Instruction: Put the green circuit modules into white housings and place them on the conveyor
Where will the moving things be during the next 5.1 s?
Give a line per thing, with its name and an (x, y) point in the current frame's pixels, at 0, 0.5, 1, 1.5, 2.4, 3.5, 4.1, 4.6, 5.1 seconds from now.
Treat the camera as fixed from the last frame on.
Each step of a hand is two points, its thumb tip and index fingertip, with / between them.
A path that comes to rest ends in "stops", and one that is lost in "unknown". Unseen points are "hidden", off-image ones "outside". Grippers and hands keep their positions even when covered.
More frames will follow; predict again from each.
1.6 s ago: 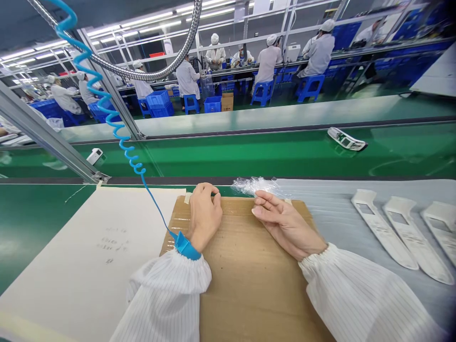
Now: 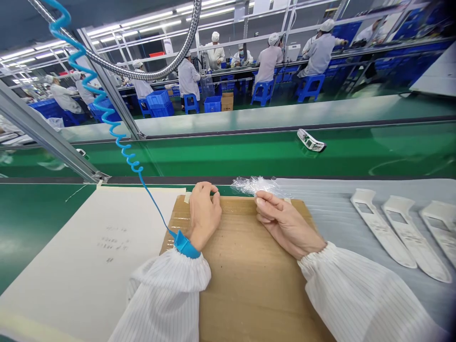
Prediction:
white housing with green circuit module: (311, 141) (311, 141) (311, 141) (311, 141) (311, 141) (311, 141) (202, 147) (221, 194) (250, 198)
left hand: (213, 195)/(218, 194) (213, 194)/(218, 194) (214, 194)/(218, 194) (213, 194)/(218, 194) (214, 195)/(218, 195) (214, 195)/(219, 195) (213, 195)/(218, 195) (232, 196)/(235, 187) (245, 208)/(249, 203)
right hand: (259, 200)/(257, 194) (255, 208)/(257, 194) (255, 207)/(256, 195) (253, 209)/(256, 197) (251, 209)/(254, 197) (253, 157)/(247, 150) (230, 150)/(229, 153) (261, 195)/(257, 189) (272, 188)/(266, 179)

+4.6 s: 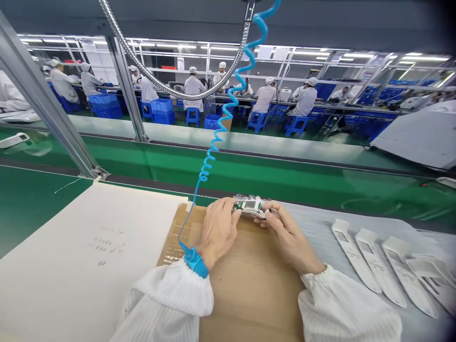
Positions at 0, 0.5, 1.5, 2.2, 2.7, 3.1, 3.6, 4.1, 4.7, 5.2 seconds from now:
white housing with green circuit module: (249, 206) (282, 212) (252, 198) (256, 203) (253, 201) (256, 199) (254, 197) (251, 198) (268, 194) (275, 203)
white front cover with window: (356, 256) (356, 256) (356, 256) (313, 229) (258, 211) (261, 212) (259, 213) (259, 213) (260, 213) (263, 211)
left hand: (237, 210)/(239, 202) (247, 223)/(251, 219) (237, 199)/(234, 197) (252, 211)/(243, 206) (258, 216)/(245, 214) (227, 195)/(228, 206) (230, 198)/(225, 201) (230, 200)/(227, 201) (238, 205)/(230, 194) (249, 214)/(247, 200)
right hand: (265, 212)/(260, 207) (275, 208)/(268, 199) (287, 214)/(285, 213) (307, 196)/(307, 201) (270, 208)/(262, 197) (280, 205)/(270, 196) (278, 204)/(267, 197) (277, 204)/(267, 198) (277, 204)/(269, 197) (272, 208)/(266, 197)

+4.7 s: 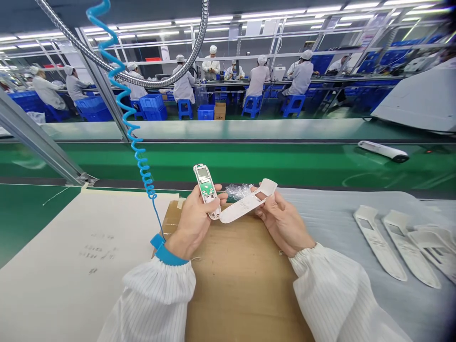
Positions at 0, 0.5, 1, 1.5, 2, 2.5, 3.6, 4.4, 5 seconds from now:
white housing with green circuit module: (207, 191) (237, 198) (246, 207) (275, 229) (247, 203) (231, 217) (246, 207) (240, 215) (241, 215)
white front cover with window: (247, 203) (250, 201) (250, 209) (277, 235) (248, 208) (231, 222) (247, 212) (238, 212) (241, 215)
left hand: (223, 198)/(216, 187) (237, 205)/(235, 191) (252, 221)/(251, 199) (272, 253)/(259, 238) (253, 217)/(241, 203) (255, 216)/(249, 201) (237, 214)/(239, 207) (245, 201)/(245, 224) (251, 215)/(249, 219)
right hand: (266, 191)/(258, 185) (260, 197)/(255, 185) (256, 198)/(252, 187) (285, 189)/(280, 208) (265, 192)/(249, 193) (255, 202)/(240, 205) (269, 190)/(257, 196) (259, 199)/(251, 192) (270, 194)/(253, 194)

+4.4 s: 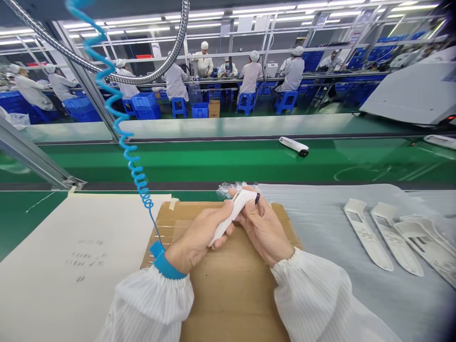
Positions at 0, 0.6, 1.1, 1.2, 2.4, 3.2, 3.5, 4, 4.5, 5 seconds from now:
white housing with green circuit module: (234, 214) (236, 214) (257, 223) (258, 226) (177, 158) (97, 168) stops
white housing with green circuit module: (294, 146) (294, 146) (294, 146) (294, 146) (294, 146) (294, 146) (224, 146) (214, 149) (203, 152) (193, 209)
white front cover with window: (231, 211) (236, 214) (258, 228) (259, 231) (177, 158) (97, 168) stops
left hand: (236, 200)/(237, 223) (243, 214)/(241, 218) (253, 237)/(250, 227) (254, 238)/(251, 230) (191, 174)/(191, 174) (206, 207)/(211, 211) (205, 207)/(211, 209) (208, 208)/(213, 209) (207, 208)/(211, 207) (220, 208)/(226, 202)
right hand: (250, 198)/(243, 191) (260, 193)/(245, 193) (271, 188)/(265, 206) (271, 187)/(268, 210) (260, 190)/(252, 193) (250, 165)/(251, 170) (235, 159)/(234, 156) unknown

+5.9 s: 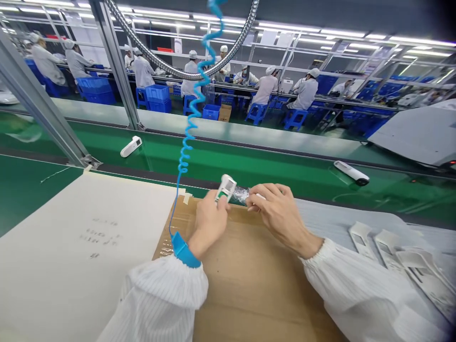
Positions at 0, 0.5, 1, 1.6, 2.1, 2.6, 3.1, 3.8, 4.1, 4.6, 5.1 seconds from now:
white housing with green circuit module: (224, 192) (239, 200) (218, 189) (236, 198) (235, 197) (230, 195) (257, 204) (261, 204) (265, 205) (267, 215) (253, 214)
white front cover with window: (363, 242) (363, 242) (363, 242) (319, 229) (280, 216) (259, 207) (279, 208) (276, 210) (275, 210) (275, 219) (261, 218)
left hand: (223, 198)/(226, 199) (234, 207)/(241, 205) (221, 192)/(222, 194) (251, 208)/(244, 198) (247, 212)/(241, 198) (246, 206)/(234, 201) (248, 211)/(247, 196) (254, 211)/(249, 199) (258, 219)/(256, 202) (257, 238)/(252, 218) (267, 220)/(264, 206)
right hand: (254, 196)/(251, 205) (251, 185)/(248, 191) (261, 194)/(258, 199) unknown

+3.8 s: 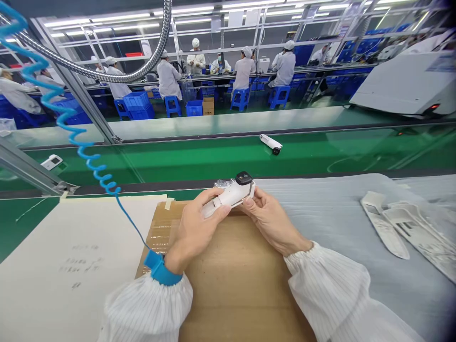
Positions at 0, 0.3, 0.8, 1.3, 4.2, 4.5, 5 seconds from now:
white housing with green circuit module: (229, 197) (232, 198) (236, 207) (219, 211) (131, 158) stops
white housing with green circuit module: (271, 143) (271, 143) (271, 143) (271, 143) (243, 193) (239, 192) (212, 192)
white front cover with window: (236, 202) (234, 202) (240, 212) (222, 214) (131, 158) stops
left hand: (228, 205)/(224, 192) (234, 212)/(231, 194) (238, 230)/(232, 211) (240, 212)/(237, 197) unknown
right hand: (243, 195)/(236, 186) (247, 191)/(236, 188) (259, 182)/(245, 196) (235, 199)/(226, 204) (220, 214)/(224, 211) (239, 198)/(236, 194) (236, 204)/(237, 212)

